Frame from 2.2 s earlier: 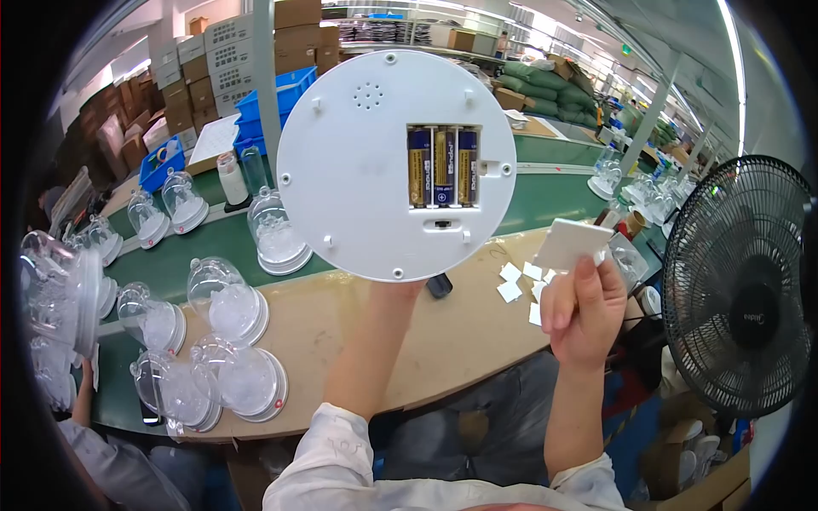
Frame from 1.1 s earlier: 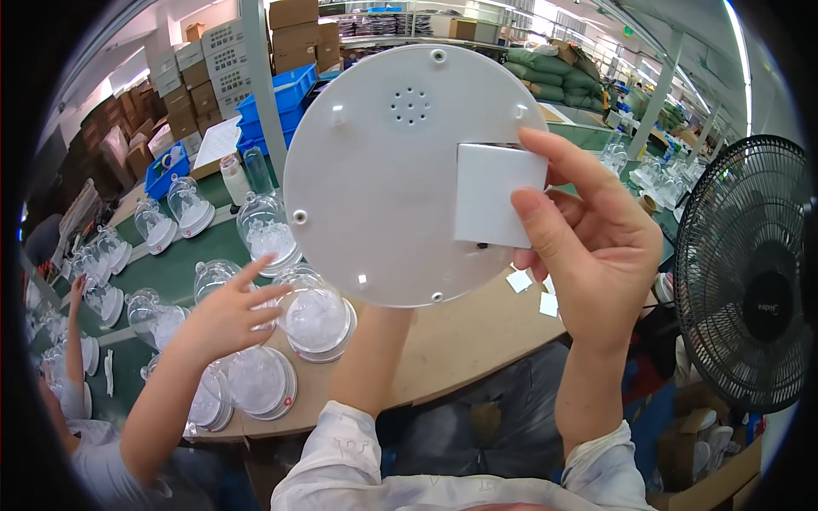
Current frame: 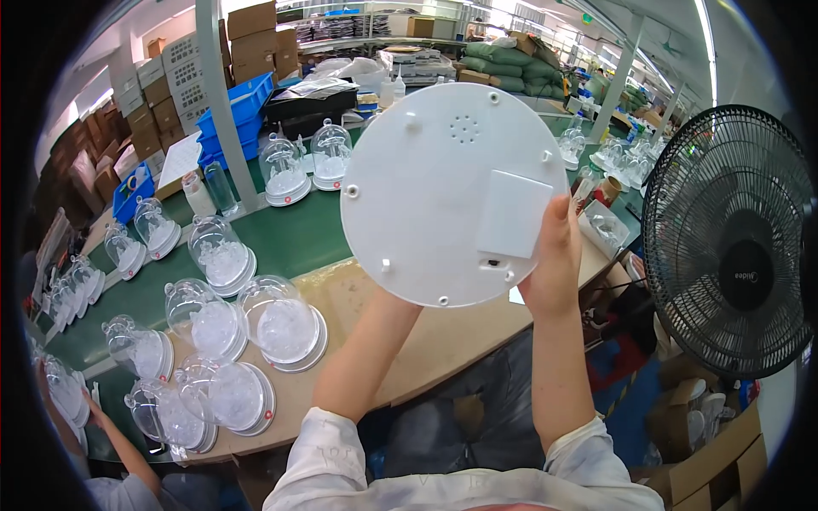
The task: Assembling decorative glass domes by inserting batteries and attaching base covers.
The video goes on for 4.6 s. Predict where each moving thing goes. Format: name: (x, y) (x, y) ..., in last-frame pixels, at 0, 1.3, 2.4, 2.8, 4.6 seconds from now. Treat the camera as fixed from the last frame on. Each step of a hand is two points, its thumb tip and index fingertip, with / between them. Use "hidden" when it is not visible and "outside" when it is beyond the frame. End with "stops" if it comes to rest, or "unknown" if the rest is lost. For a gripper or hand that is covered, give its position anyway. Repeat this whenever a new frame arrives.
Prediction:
clear dome with white base: (455, 194) (355, 192) (322, 232) stops
clear dome with white base and red sticker: (281, 323) (281, 323) (275, 324) (325, 313) (401, 334)
left hand: (433, 204)/(430, 158) (370, 180)/(306, 182) (306, 325)/(235, 324) (353, 348)/(289, 335) (390, 336)/(351, 304)
right hand: (559, 191)/(513, 160) (445, 336)/(439, 331) (449, 336)/(441, 334) (458, 341)/(450, 338) (459, 321)/(468, 278)

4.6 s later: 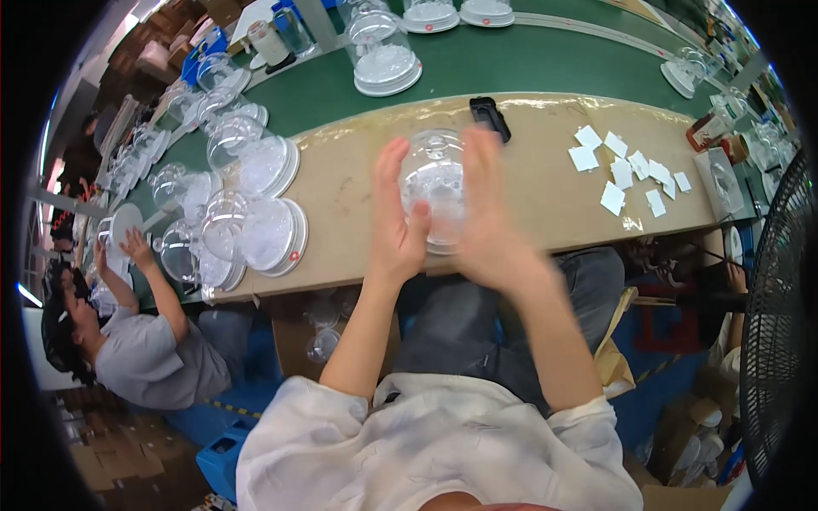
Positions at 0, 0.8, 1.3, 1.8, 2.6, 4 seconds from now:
clear dome with white base and red sticker: (436, 189) (425, 201) (437, 194) (412, 180) (437, 216) (306, 73)
left hand: (427, 191)/(391, 144) (390, 203)/(387, 149) (410, 199)/(390, 143) (380, 190)/(353, 122) (334, 202)/(365, 137) (446, 269)/(455, 267)
right hand: (524, 197)/(550, 147) (444, 147)/(462, 106) (579, 103)/(526, 99) (543, 126)/(509, 114) (633, 138)/(548, 107) (525, 211)/(514, 224)

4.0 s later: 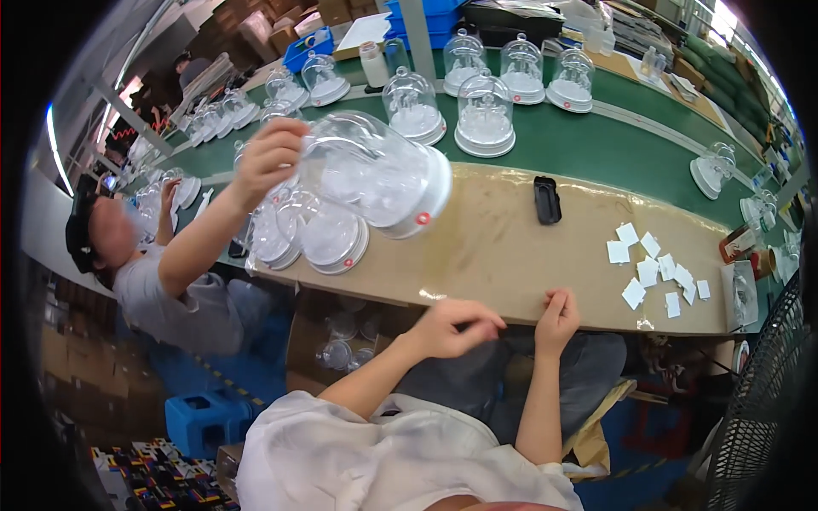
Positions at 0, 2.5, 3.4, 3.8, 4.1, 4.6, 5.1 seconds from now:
clear dome with white base and red sticker: (376, 172) (479, 255) (477, 264) (478, 261) (476, 268) (470, 266) (495, 259)
left hand: (482, 316)/(490, 317) (486, 299)/(443, 204) (482, 310)/(443, 211) (497, 309)/(453, 208) (486, 305)/(448, 213) (476, 306)/(440, 214) (501, 312)/(450, 211)
right hand: (560, 290)/(548, 298) (768, 311)/(750, 203) (630, 293)/(607, 317) (720, 411)/(759, 306) (678, 286)/(690, 207) (616, 288)/(597, 306) (493, 297)/(532, 251)

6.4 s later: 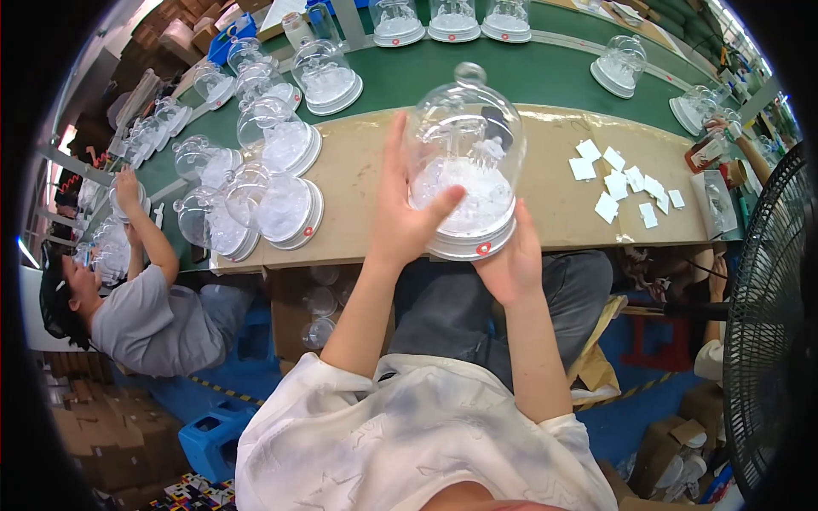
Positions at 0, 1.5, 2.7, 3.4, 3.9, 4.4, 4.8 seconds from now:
clear dome with white base and red sticker: (465, 169) (534, 246) (485, 222) (445, 178) (391, 65) (365, 71) (345, 78)
left hand: (461, 187)/(400, 117) (518, 300)/(527, 231) (477, 282)/(454, 191) (410, 181)/(430, 151) (396, 54)/(371, 59) (394, 63)/(342, 55) (557, 77)/(548, 41)
right hand: (526, 198)/(485, 178) (580, 220)/(552, 201) (590, 231)/(564, 212) (533, 217)/(520, 199) (483, 231)/(479, 225) (474, 234)/(471, 229) (473, 244)/(473, 239)

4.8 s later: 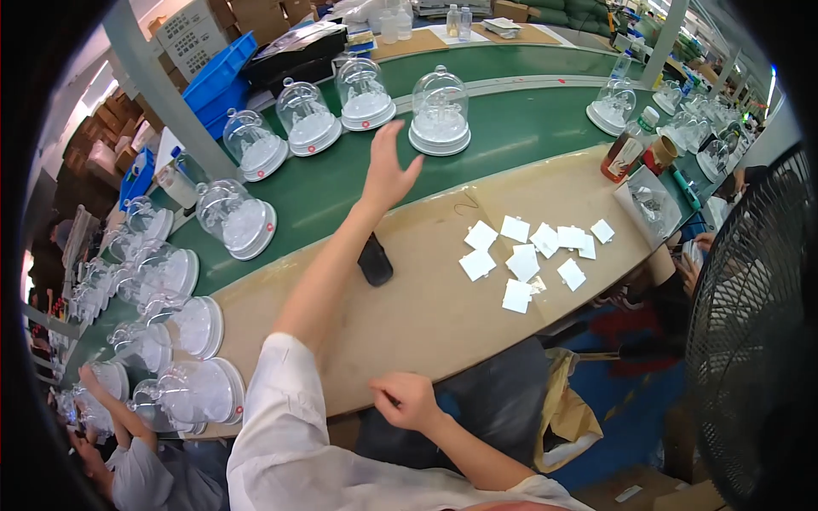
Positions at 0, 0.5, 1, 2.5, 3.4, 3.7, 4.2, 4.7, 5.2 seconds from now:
clear dome with white base: (440, 112) (426, 120) (251, 194) (138, 328) (237, 277) (214, 309) (173, 327) (162, 309) (149, 301)
left hand: (422, 159)/(398, 121) (452, 117)/(407, 81) (278, 181)/(227, 153) (267, 329)/(140, 195) (280, 320)/(176, 179) (178, 338)/(190, 154) (228, 308)/(206, 152) (227, 290)/(188, 150) (149, 284)/(180, 155)
right hand: (380, 390)/(376, 387) (386, 391)/(382, 389) (499, 321)/(499, 305) (535, 293)/(532, 286) (410, 257)/(372, 216) (398, 268)/(355, 239) (515, 248)/(522, 100) (557, 181)/(430, 65) (460, 275)/(467, 248)

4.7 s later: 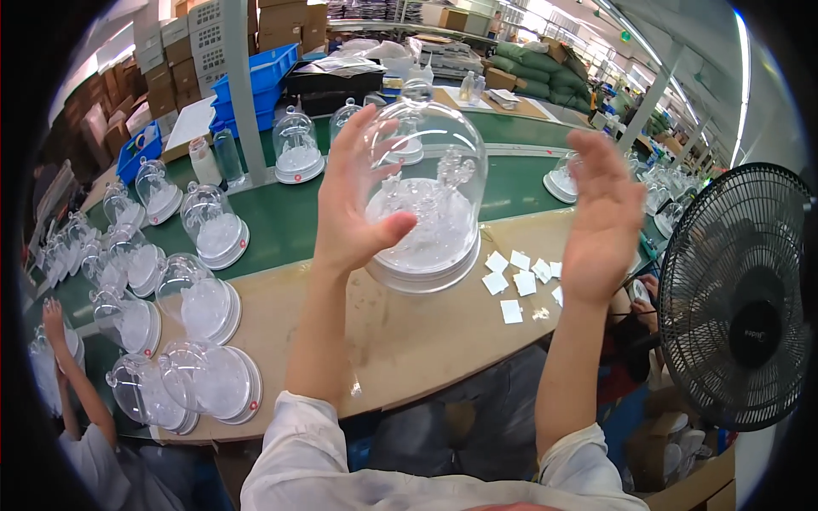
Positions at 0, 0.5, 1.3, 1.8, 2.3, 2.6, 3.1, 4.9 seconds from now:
clear dome with white base: (421, 194) (380, 190) (364, 163) (347, 162) (342, 169) (340, 168) (341, 162) (389, 166)
white square battery cover: (511, 312) (511, 312) (515, 313) (496, 290) (400, 287) (418, 270) (354, 271) (215, 289)
left hand: (422, 218)/(369, 107) (328, 188)/(330, 109) (250, 149)/(317, 113) (237, 172)/(309, 127) (232, 169)/(310, 131) (228, 170)/(310, 129) (224, 171)/(288, 124) (263, 145)/(330, 112)
right hand: (626, 184)/(577, 136) (502, 276)/(504, 259) (513, 314)/(525, 297) (521, 280)/(508, 270) (477, 268)/(468, 250) (480, 260)/(466, 242) (481, 249)/(481, 221) (440, 242)/(492, 181)

